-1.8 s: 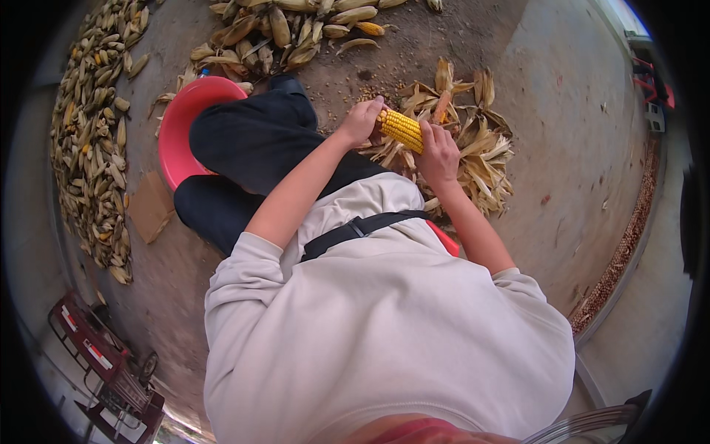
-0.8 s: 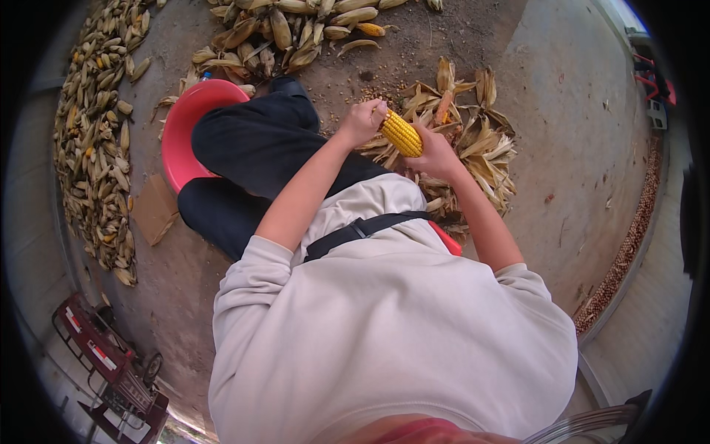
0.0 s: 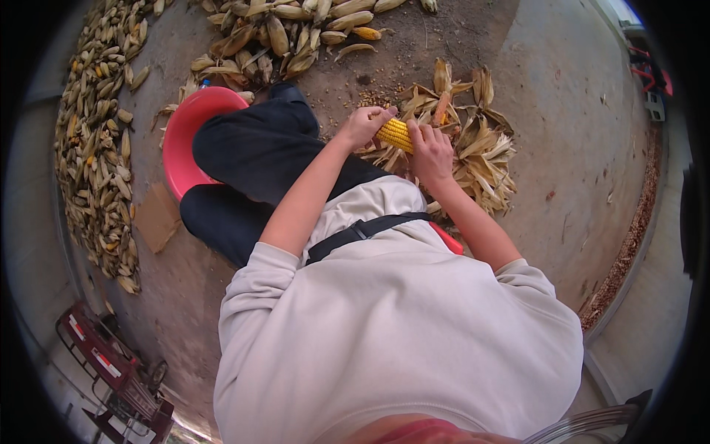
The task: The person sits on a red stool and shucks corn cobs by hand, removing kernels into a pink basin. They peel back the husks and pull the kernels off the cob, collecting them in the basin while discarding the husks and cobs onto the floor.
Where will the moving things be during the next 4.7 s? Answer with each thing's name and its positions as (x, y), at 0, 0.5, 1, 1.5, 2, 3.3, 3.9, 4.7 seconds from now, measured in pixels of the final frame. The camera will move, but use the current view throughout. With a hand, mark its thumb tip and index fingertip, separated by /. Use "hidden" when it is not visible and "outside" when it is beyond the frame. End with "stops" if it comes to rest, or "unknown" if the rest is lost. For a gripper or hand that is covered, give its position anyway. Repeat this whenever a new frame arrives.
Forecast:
husked yellow corn cob: (397, 133) (400, 135) (397, 132) (398, 128) (402, 130) (418, 137) (414, 142) (403, 127)
left hand: (389, 105)/(386, 126) (389, 109)/(389, 125) (376, 103)/(388, 121) (372, 97)/(388, 109) (386, 107)/(385, 112) (394, 118)/(402, 99) (395, 105)/(403, 113) (387, 94)/(391, 97)
right hand: (411, 147)/(412, 122) (412, 159)/(412, 132) (413, 151)/(416, 122) (406, 155)/(409, 129) (412, 147)/(419, 119) (434, 143)/(408, 144) (431, 147)/(403, 150) (419, 115)/(385, 131)

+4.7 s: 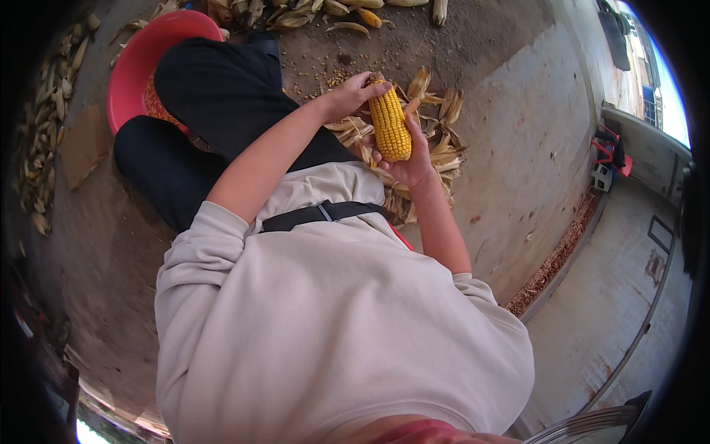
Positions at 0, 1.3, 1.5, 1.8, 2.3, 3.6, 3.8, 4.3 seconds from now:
husked yellow corn cob: (388, 120) (363, 89) (363, 88) (362, 100) (277, 78) (138, 87) (141, 76) (141, 85)
left hand: (388, 84)/(384, 87) (347, 52)/(351, 64) (344, 52)/(350, 64) (354, 50)/(357, 63) (229, 34)/(261, 24) (109, 104)/(108, 100) (106, 113)/(103, 114) (120, 95)/(121, 88)
right hand: (410, 115)/(371, 117) (404, 119)/(392, 116) (415, 121)/(402, 113) (389, 107)/(388, 97) (288, 104)/(250, 79) (151, 80)/(130, 106) (153, 70)/(132, 93) (149, 84)/(134, 101)

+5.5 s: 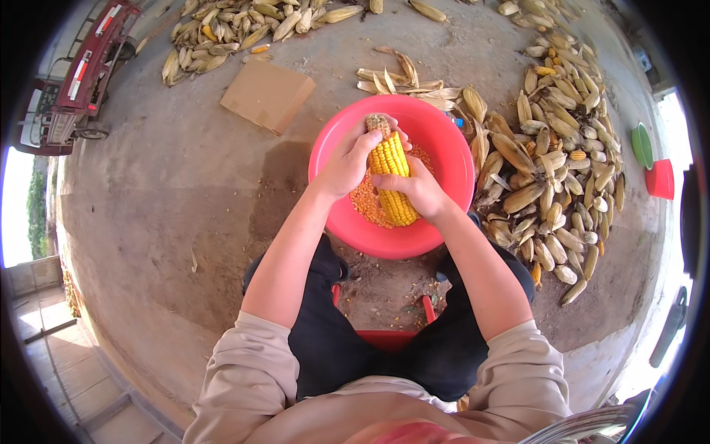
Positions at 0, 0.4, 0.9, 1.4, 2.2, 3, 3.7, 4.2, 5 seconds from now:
husked yellow corn cob: (390, 171) (405, 173) (416, 153) (408, 154) (412, 163) (412, 164) (409, 161) (407, 158) (402, 159)
left hand: (380, 130)/(395, 123) (393, 138)/(406, 131) (403, 150)/(406, 127) (389, 139)/(407, 131) (407, 172)/(418, 141) (415, 176)/(420, 143) (403, 161)/(416, 141) (398, 149)/(412, 137) (396, 140)/(398, 134)
right hand: (378, 181)/(374, 169) (388, 185)/(396, 168) (397, 168)/(422, 154) (392, 173)/(417, 152) (389, 181)/(412, 149) (394, 180)/(416, 150) (394, 179)/(417, 148) (397, 175)/(418, 145) (397, 181)/(415, 144)

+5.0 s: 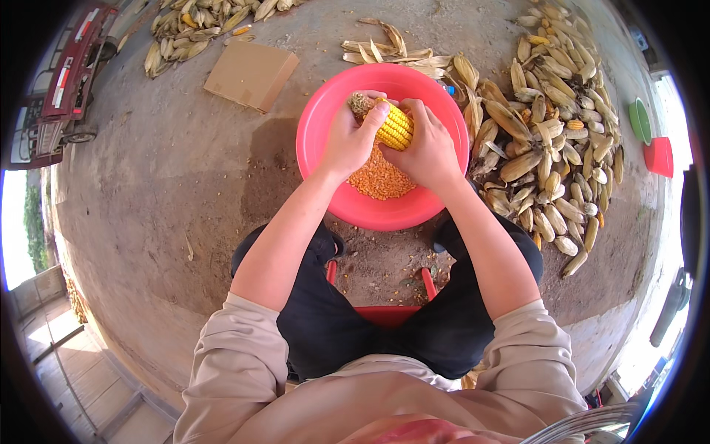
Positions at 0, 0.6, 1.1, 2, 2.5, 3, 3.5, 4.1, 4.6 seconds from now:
left hand: (381, 104)/(383, 99) (373, 97)/(386, 91) (382, 99)/(386, 93) (368, 97)/(380, 92) (379, 97)/(389, 92) (369, 90)/(383, 85) (347, 90)/(367, 87) (380, 109)/(389, 84) (378, 103)/(388, 95)
right hand: (385, 148)/(402, 109) (386, 152)/(406, 99) (388, 145)/(408, 98) (388, 150)/(406, 121) (377, 162)/(387, 131) (374, 164)/(380, 137) (374, 157)/(371, 130) (376, 148)/(397, 115) (378, 151)/(398, 115)

